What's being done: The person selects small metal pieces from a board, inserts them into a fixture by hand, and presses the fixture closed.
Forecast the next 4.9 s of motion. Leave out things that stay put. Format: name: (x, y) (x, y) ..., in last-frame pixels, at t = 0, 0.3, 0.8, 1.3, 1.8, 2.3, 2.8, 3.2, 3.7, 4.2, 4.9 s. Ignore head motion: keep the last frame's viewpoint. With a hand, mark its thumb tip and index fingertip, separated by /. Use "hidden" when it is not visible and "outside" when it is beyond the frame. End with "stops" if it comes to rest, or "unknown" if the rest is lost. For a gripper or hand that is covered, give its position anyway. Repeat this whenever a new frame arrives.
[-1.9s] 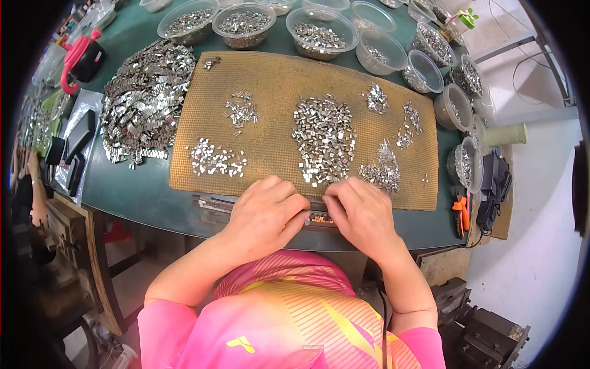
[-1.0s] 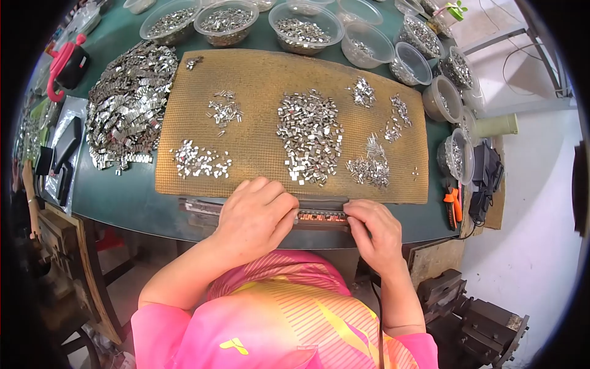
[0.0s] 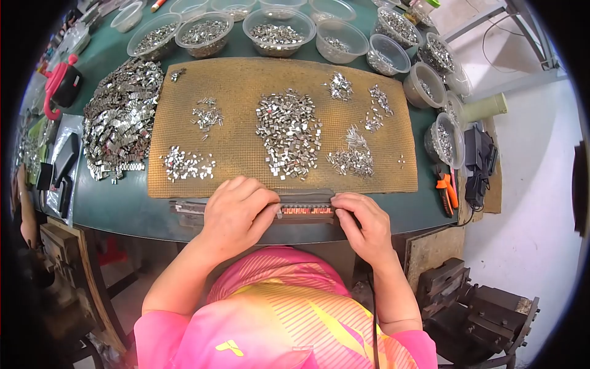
dark brown metal cover bar: (200, 208) (200, 208) (209, 215) (318, 241) (307, 216) (305, 222) stops
left hand: (275, 207)/(272, 202) (254, 208)/(254, 199) (190, 221)/(180, 206) (316, 249)/(327, 227) (262, 224)/(265, 196) (272, 234)/(273, 214) (268, 236)/(270, 208) (272, 233)/(272, 207) (253, 202)/(252, 183) (206, 139)/(202, 133) (208, 138)/(202, 133)
right hand: (336, 212)/(337, 203) (332, 211)/(335, 204) (342, 212)/(342, 202) (354, 213)/(354, 197) (344, 224)/(349, 211) (342, 240)/(344, 204) (357, 109)/(354, 98) (359, 113)/(355, 105) (353, 109)/(358, 108) (354, 113)/(356, 109) (342, 217)/(341, 210)

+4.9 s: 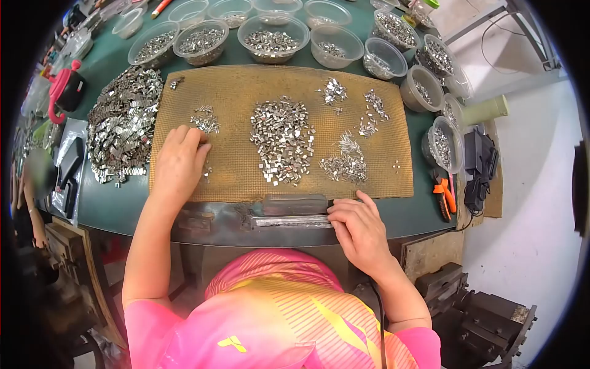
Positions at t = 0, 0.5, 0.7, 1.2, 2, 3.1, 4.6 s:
left hand: (205, 145)/(199, 140) (204, 142)/(200, 140) (203, 143)/(199, 140) (216, 169)/(216, 157) (275, 223)/(277, 217) (226, 162)/(226, 145) (222, 158)/(218, 150)
right hand: (334, 222)/(332, 215) (332, 226)/(330, 221) (339, 227)/(333, 216) (363, 191)/(362, 178) (372, 186)/(375, 179) (368, 198)/(368, 190) (374, 182)/(377, 173)

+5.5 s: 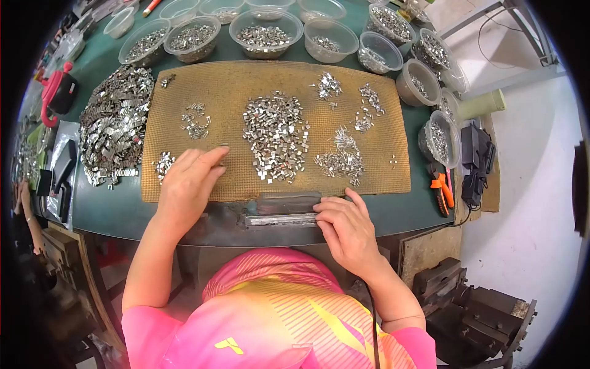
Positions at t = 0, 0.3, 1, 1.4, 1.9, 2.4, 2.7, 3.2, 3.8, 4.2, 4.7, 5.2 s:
left hand: (217, 170)/(222, 151) (228, 187)/(229, 177) (274, 222)/(277, 216) (280, 226)/(282, 220) (277, 232)/(284, 221) (213, 170)/(213, 158) (219, 147)/(217, 140) (212, 164)/(213, 155) (233, 195)/(235, 185) (260, 208)/(263, 200) (285, 227)/(287, 221) (283, 237)/(289, 224)
right hand: (319, 224)/(319, 217) (320, 226)/(317, 219) (349, 181)/(355, 180) (367, 176)/(373, 177) (379, 185)/(381, 180) (375, 183)/(377, 181) (362, 192)/(365, 188) (316, 223)/(316, 216) (319, 227)/(316, 215) (326, 223)/(327, 216) (330, 220)/(330, 213) (242, 152)/(236, 145)

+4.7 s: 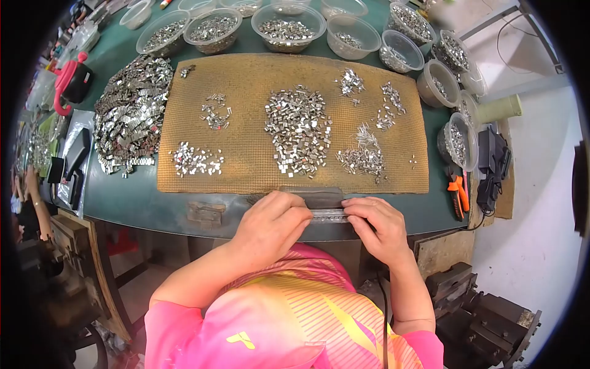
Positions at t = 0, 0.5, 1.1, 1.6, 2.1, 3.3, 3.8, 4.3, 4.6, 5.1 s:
left hand: (304, 222)/(307, 216) (301, 232)/(308, 219) (220, 155)/(219, 136) (223, 130)/(220, 123) (227, 139)/(227, 133) (228, 135)/(223, 126) (247, 167)/(242, 160) (205, 167)/(202, 159) (202, 176)/(196, 168) (229, 180)/(230, 168)
right hand: (350, 217)/(350, 210) (264, 144)/(258, 137) (240, 124)/(242, 119) (333, 178)/(330, 170) (331, 219)/(330, 211) (331, 218)/(332, 212) (334, 227)/(327, 215) (263, 174)/(248, 163) (254, 171)/(252, 168) (330, 200)/(329, 194)

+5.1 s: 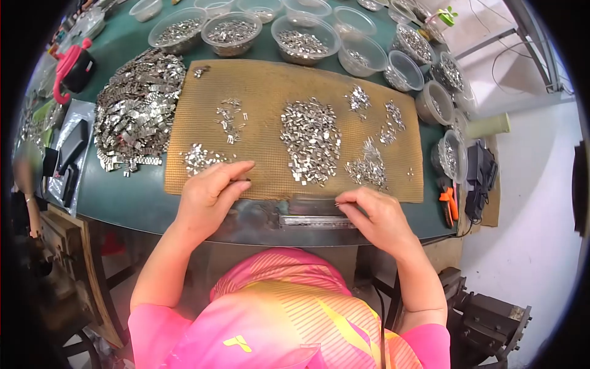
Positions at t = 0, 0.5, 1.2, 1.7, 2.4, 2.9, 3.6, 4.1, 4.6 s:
dark brown metal cover bar: (320, 226) (320, 226) (320, 226) (320, 226) (320, 226) (320, 226) (320, 226) (328, 225) (335, 225)
left hand: (246, 185)/(247, 173) (281, 203)/(283, 197) (319, 226)/(322, 221) (314, 233)/(323, 222) (323, 228)/(322, 222) (321, 225)/(322, 218) (316, 237)/(324, 223) (312, 233)/(320, 218) (305, 237)/(332, 223)
right hand: (342, 207)/(341, 201) (338, 224)/(338, 218) (336, 226)/(337, 220) (336, 231)/(334, 220) (250, 116)/(247, 111) (280, 129)/(281, 125) (346, 221)/(348, 217) (331, 228)/(331, 220) (352, 240)/(356, 213)

